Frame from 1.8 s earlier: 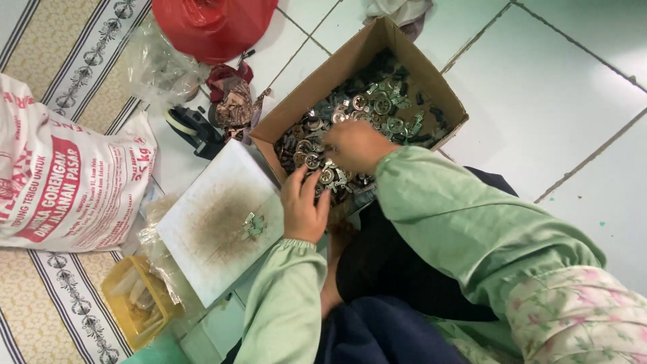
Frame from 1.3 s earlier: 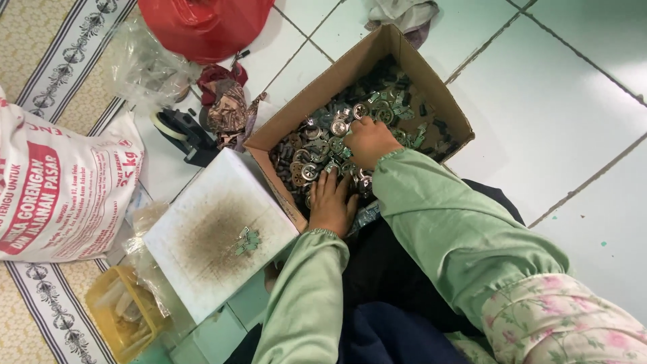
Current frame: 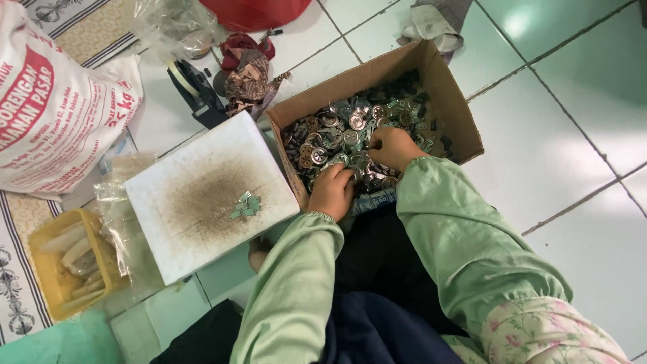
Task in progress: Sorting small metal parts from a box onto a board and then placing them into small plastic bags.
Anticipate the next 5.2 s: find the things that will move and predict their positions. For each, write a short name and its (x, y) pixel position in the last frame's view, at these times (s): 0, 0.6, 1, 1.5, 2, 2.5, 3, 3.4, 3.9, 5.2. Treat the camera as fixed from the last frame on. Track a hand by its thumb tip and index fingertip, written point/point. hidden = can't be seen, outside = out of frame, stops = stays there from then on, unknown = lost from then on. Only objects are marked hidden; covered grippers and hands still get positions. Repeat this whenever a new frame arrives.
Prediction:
small flat metal plate: hidden hidden (301, 214) (248, 221) (237, 208) (241, 204) (241, 202) hidden hidden hidden
left hand: (352, 182)/(354, 171) (341, 194)/(343, 180) (303, 223)/(302, 219) (249, 228)/(244, 224) (237, 214)/(232, 205) (236, 215)/(235, 207) (242, 220)/(236, 211) (312, 253)/(311, 242) (377, 186)/(375, 172) (365, 189)/(361, 188)
right hand: (374, 152)/(373, 149) (361, 157)/(356, 155) (312, 222)/(301, 211) (256, 219)/(247, 217) (245, 197)/(235, 201) (248, 190)/(233, 197) (247, 190)/(232, 191) (346, 161)/(339, 160) (397, 149)/(390, 147) (386, 143)/(381, 141)

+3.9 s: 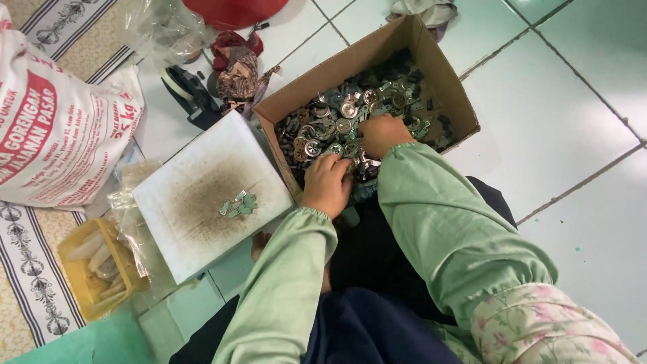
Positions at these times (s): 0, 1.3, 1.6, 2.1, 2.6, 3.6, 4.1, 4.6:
small flat metal plate: hidden hidden hidden hidden hidden hidden (307, 189) (228, 206)
small flat metal plate: hidden hidden hidden hidden hidden hidden (322, 152) (253, 192)
left hand: (352, 176)/(349, 163) (342, 179)/(340, 179) (342, 181)/(336, 182) (344, 181)/(339, 181) (342, 182)/(338, 179) (341, 185)/(340, 179) (301, 204)/(302, 198) (225, 217)/(220, 213)
right hand: (372, 138)/(367, 136) (362, 132)/(358, 130) (361, 133)/(348, 127) (352, 130)/(339, 127) (362, 137)/(364, 122) (357, 136)/(360, 132) (323, 155)/(319, 149) (251, 190)/(243, 188)

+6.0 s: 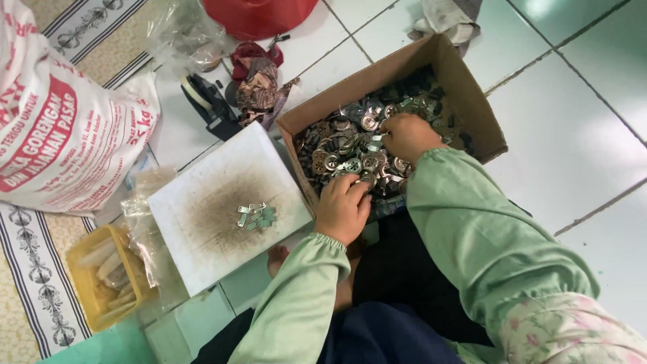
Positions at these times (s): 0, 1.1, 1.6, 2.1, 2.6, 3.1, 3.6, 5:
small flat metal plate: hidden hidden hidden (348, 173) (307, 241) (256, 234) (246, 220) hidden
small flat metal plate: hidden hidden hidden (362, 144) (311, 236) (257, 220) hidden hidden
left hand: (369, 195)/(367, 185) (363, 191)/(360, 181) (362, 192)/(360, 182) (346, 183)/(348, 171) (308, 248)/(306, 242) (254, 235)/(251, 233) (248, 227)/(241, 222) (321, 222)/(313, 200)
right hand: (385, 139)/(385, 130) (382, 139)/(386, 138) (380, 144)/(383, 142) (369, 152)/(369, 142) (316, 247)/(309, 232) (262, 223)/(256, 214) (254, 214)/(244, 215) (327, 174)/(326, 168)

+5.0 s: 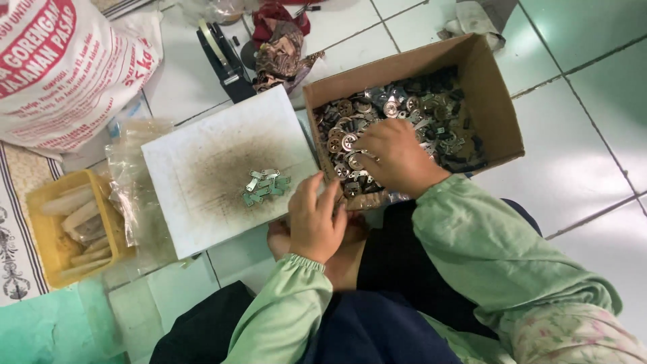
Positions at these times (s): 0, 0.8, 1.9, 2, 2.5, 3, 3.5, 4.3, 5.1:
small flat metal plate: hidden hidden hidden hidden hidden (360, 176) (300, 234) (245, 184) hidden
left hand: (343, 203)/(340, 178) (380, 195)/(373, 182) (378, 196)/(370, 184) (378, 196)/(371, 184) (378, 195)/(369, 183) (360, 184)/(353, 164) (301, 243)/(299, 235) (236, 193)/(233, 187) (315, 243)/(308, 232)
right hand: (357, 152)/(356, 147) (404, 132)/(401, 128) (403, 127)/(394, 125) (398, 129)/(392, 125) (401, 131)/(398, 130) (373, 182)/(371, 173) (307, 236)/(304, 231) (252, 171)/(251, 169) (318, 237)/(315, 236)

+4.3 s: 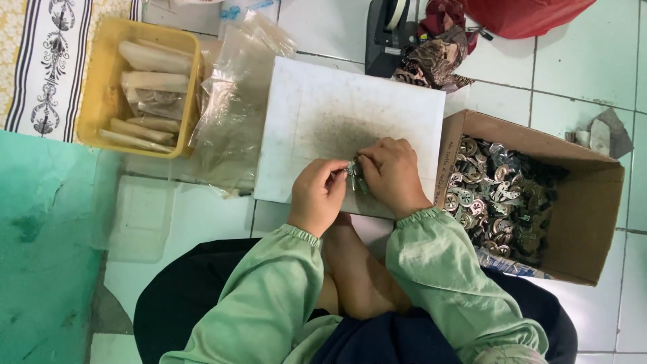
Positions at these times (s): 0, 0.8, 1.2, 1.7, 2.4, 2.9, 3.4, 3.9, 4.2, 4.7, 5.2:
small flat metal plate: hidden hidden hidden (472, 221) (452, 225) (457, 221) (455, 227) (445, 221) (416, 244) (361, 251) (352, 184)
small flat metal plate: hidden hidden hidden hidden hidden hidden (513, 189) (466, 215) (442, 236) (372, 262) (370, 173)
left hand: (343, 172)/(348, 166) (379, 268)/(382, 255) (390, 292)/(396, 277) (469, 231)/(464, 219) (456, 232)/(450, 227) (459, 231)/(451, 229) (456, 233)/(450, 233) (446, 228)/(439, 223) (420, 254)/(413, 246) (358, 254)/(359, 248) (346, 186)/(349, 182)
right hand: (362, 159)/(361, 156) (396, 269)/(394, 266) (517, 233)/(514, 228) (485, 226)/(481, 220) (477, 184)/(478, 173) (482, 184)/(483, 183) (502, 212)/(506, 191) (464, 232)/(469, 214) (443, 247)/(442, 233) (375, 265)/(372, 258) (376, 176)/(375, 171)

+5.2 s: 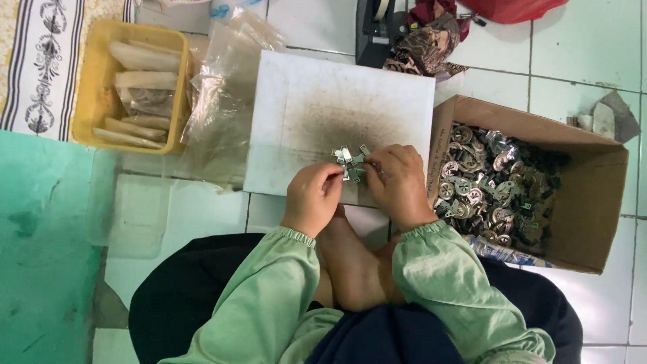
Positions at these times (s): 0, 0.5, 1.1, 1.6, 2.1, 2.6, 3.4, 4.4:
left hand: (339, 174)/(342, 170) (341, 167)/(343, 156) (401, 226)/(397, 224) (498, 261)/(478, 255) (466, 234)/(461, 212) (463, 232)/(460, 211) stops
right hand: (369, 163)/(367, 159) (355, 167)/(351, 163) (514, 187)/(516, 181) (546, 202)/(550, 200) (509, 194)/(498, 187) (510, 193)/(502, 186) (505, 193)/(500, 185) (498, 196)/(498, 182)

